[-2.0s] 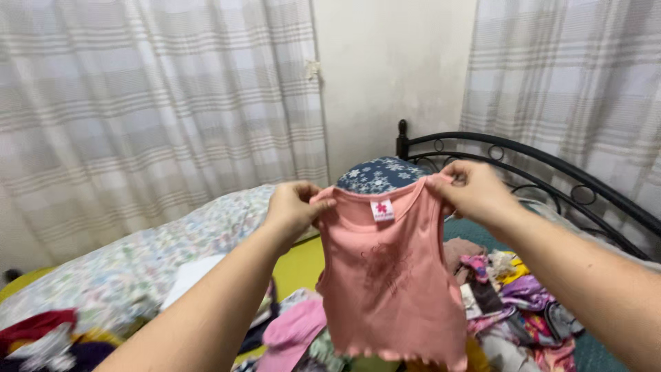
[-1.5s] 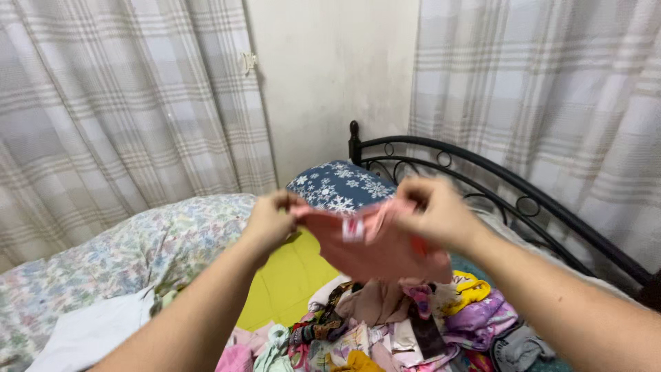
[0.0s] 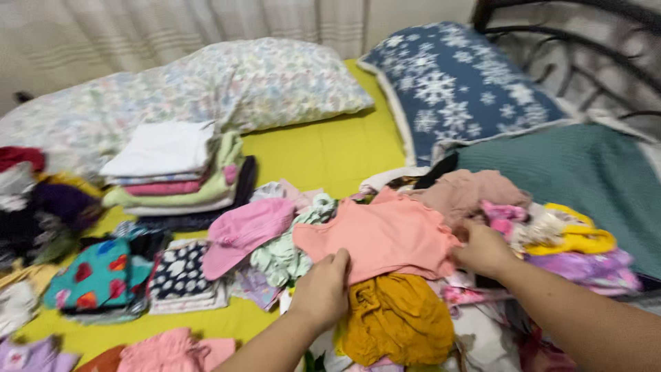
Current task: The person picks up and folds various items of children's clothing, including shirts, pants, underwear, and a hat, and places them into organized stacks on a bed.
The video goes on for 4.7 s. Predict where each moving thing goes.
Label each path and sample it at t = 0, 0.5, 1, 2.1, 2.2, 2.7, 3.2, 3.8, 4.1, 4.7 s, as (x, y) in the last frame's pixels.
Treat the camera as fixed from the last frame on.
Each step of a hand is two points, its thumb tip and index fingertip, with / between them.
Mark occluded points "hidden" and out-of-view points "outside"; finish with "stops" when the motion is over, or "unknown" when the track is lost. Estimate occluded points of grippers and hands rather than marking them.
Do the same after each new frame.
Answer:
peach sleeveless top: (380, 240) (387, 229) (385, 232) (380, 245) (381, 241) (382, 254) (378, 238) (338, 261) (315, 250) (145, 314)
left hand: (339, 285)/(343, 265) (329, 292)/(340, 277) (324, 289)/(322, 284) (313, 236)/(308, 225) (310, 231)/(311, 224) (326, 251)/(329, 239) (345, 225)/(363, 231) (310, 259)/(320, 250) (292, 245)/(289, 267) (81, 324)/(122, 311)
right hand: (452, 249)/(454, 229) (482, 208)/(474, 211) (477, 242)/(464, 225) (403, 200)/(396, 180) (409, 198)/(404, 183) (411, 221)/(402, 217) (401, 193)/(401, 201) (346, 248)/(367, 249) (303, 237)/(299, 228) (127, 308)/(129, 318)

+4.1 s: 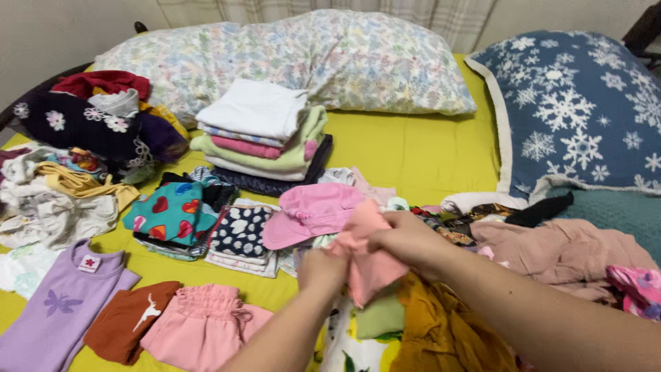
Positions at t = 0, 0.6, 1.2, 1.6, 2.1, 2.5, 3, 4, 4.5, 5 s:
peach sleeveless top: (369, 256) (189, 266) (177, 203) (198, 195) (189, 210) (164, 193) (169, 189) stops
pink cap: (310, 212) (310, 212) (310, 212) (310, 212) (310, 212) (311, 209) (319, 176) (372, 149) stops
bunch of pastel clothes: (374, 196) (374, 196) (374, 196) (374, 196) (374, 196) (374, 196) (374, 196) (374, 196) (334, 220) (333, 221)
left hand: (350, 245)/(338, 264) (147, 257)/(183, 256) (132, 207)/(153, 180) (155, 198)/(171, 166) (156, 211)/(154, 175) (137, 194)/(142, 161) (228, 203)/(240, 184) (311, 209)/(313, 193) (331, 208)/(325, 194) (312, 245)/(322, 203)
right hand: (370, 245)/(365, 232) (190, 259)/(187, 267) (172, 208)/(183, 189) (195, 202)/(209, 186) (176, 225)/(183, 214) (309, 242)/(311, 245) (340, 202)/(342, 201) (392, 192)/(393, 191) (376, 220)/(371, 210) (374, 243)/(383, 227)

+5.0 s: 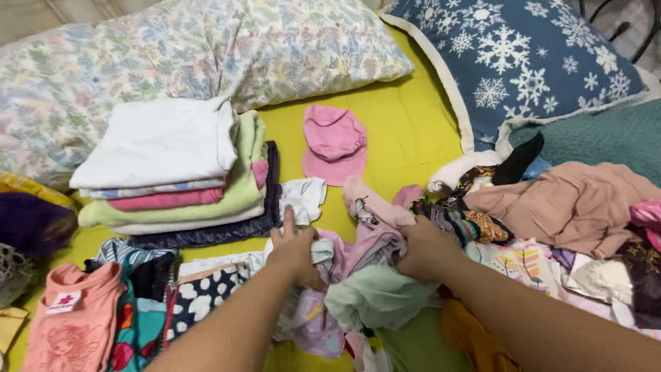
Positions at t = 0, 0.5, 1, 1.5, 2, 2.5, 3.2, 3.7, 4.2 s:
bunch of pastel clothes: (356, 269) (384, 272) outside (627, 274) outside stops
small white garment: (302, 199) (316, 206) (480, 186) (489, 199) (510, 179) stops
left hand: (323, 293)/(311, 231) (339, 269)/(328, 247) (616, 244)/(600, 200) (577, 292)/(573, 246) (416, 315)/(408, 271) outside unknown
right hand: (399, 263)/(398, 237) (420, 260)/(421, 239) (658, 170)/outside (597, 253)/(593, 240) (563, 319)/(596, 234) outside unknown

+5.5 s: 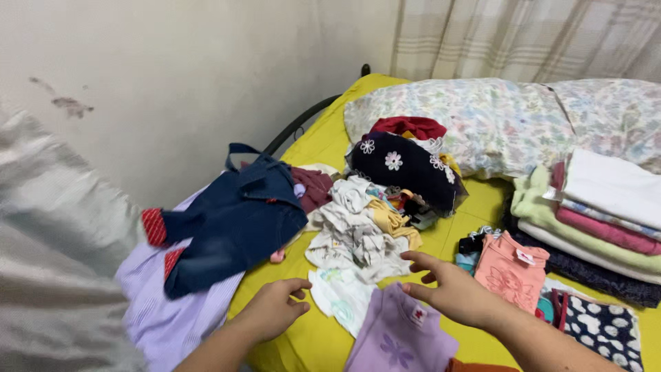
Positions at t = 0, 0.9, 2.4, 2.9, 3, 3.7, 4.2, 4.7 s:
left hand: (308, 307)/(309, 287) (321, 246)/(333, 236) outside outside outside outside outside unknown
right hand: (403, 289)/(401, 254) (403, 272)/(427, 258) outside unknown

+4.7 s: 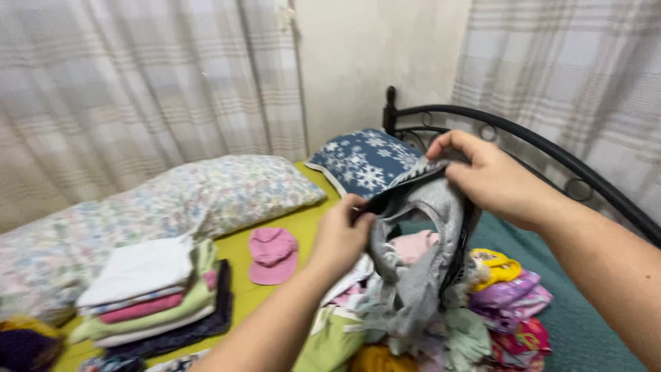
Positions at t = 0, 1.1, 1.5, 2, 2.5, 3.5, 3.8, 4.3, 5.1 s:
gray briefs with black waistband: (418, 253) (304, 266) (321, 255) (260, 282) (293, 323) (361, 227) (408, 221) (408, 259) (401, 251)
left hand: (376, 217)/(368, 201) (191, 196)/(194, 157) (254, 160)/(281, 131) (131, 265)/(155, 244) (179, 353)/(183, 337) (254, 211)/(253, 200) (303, 253)/(305, 245) (325, 253)/(324, 251) (405, 243)/(400, 247)
right hand: (452, 175)/(432, 162) (386, 209)/(377, 216) (400, 225)/(387, 234) (325, 191)/(288, 226) (393, 269)/(415, 269) (480, 184)/(484, 179) (524, 224)/(517, 208) (485, 231)/(479, 223) (432, 271)/(422, 232)

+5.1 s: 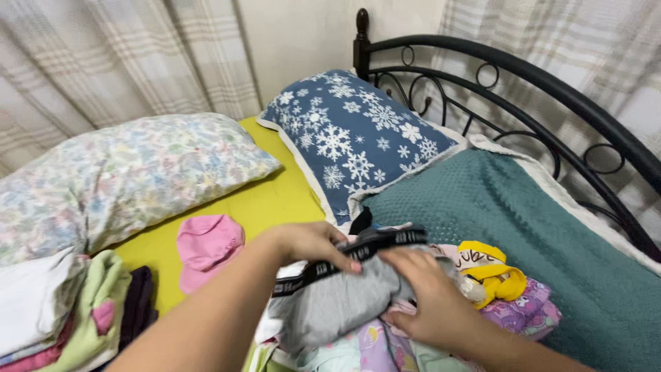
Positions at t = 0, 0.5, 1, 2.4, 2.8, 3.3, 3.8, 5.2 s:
gray briefs with black waistband: (346, 289) (348, 243) (324, 183) (366, 327) (379, 332) (335, 245) (324, 212) (327, 274)
small white garment: (274, 315) (293, 308) (325, 297) (352, 241) (398, 221) (420, 256) stops
left hand: (354, 271)/(350, 265) (318, 210)/(323, 168) (319, 123)/(296, 82) (349, 364)/(342, 336) (350, 364)/(349, 347) (297, 209)/(316, 201) (298, 178)/(315, 185) (316, 279)/(305, 269)
right hand: (393, 315)/(379, 253) (365, 185)/(347, 173) (330, 165)/(321, 139) (365, 234)/(353, 225) (426, 181)/(426, 168) (338, 209)/(323, 200) (328, 180)/(310, 181) (328, 270)/(351, 251)

